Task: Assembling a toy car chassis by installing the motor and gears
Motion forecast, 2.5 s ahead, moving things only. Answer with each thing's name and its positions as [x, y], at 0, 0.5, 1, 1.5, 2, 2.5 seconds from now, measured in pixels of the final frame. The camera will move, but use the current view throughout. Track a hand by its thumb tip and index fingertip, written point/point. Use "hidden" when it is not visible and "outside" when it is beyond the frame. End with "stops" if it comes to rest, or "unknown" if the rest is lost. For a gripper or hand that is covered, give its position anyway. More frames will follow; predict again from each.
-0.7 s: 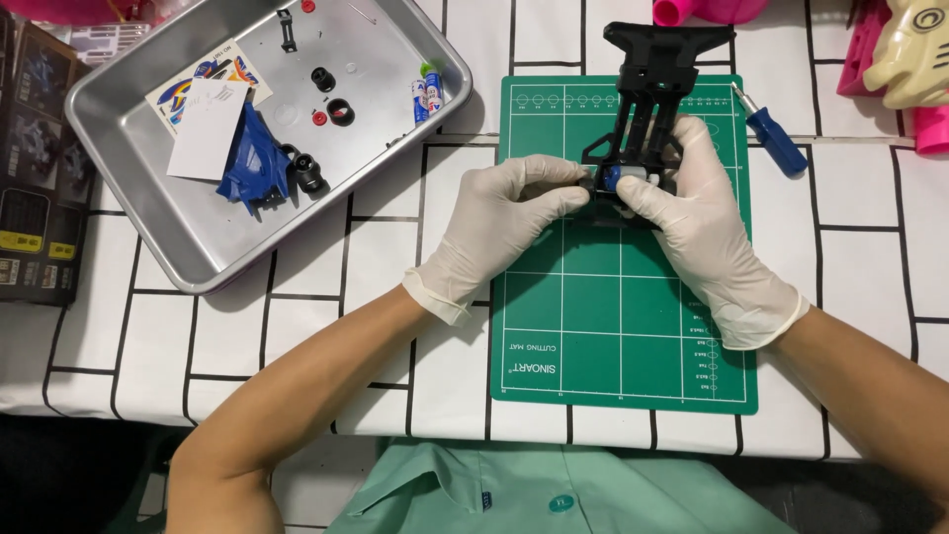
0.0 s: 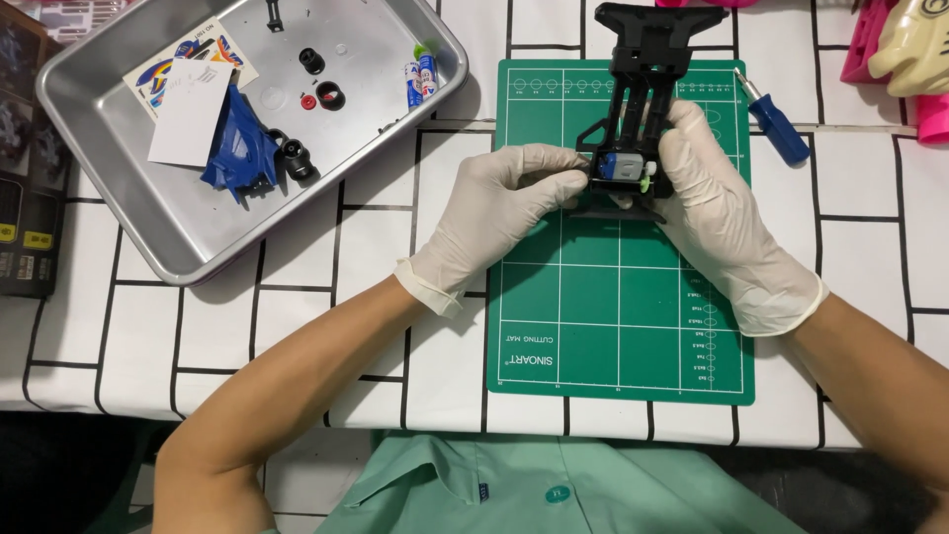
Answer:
right hand: [668, 134]/[626, 111] [630, 177]/[621, 106] [636, 192]/[604, 135] [635, 186]/[604, 140] stops

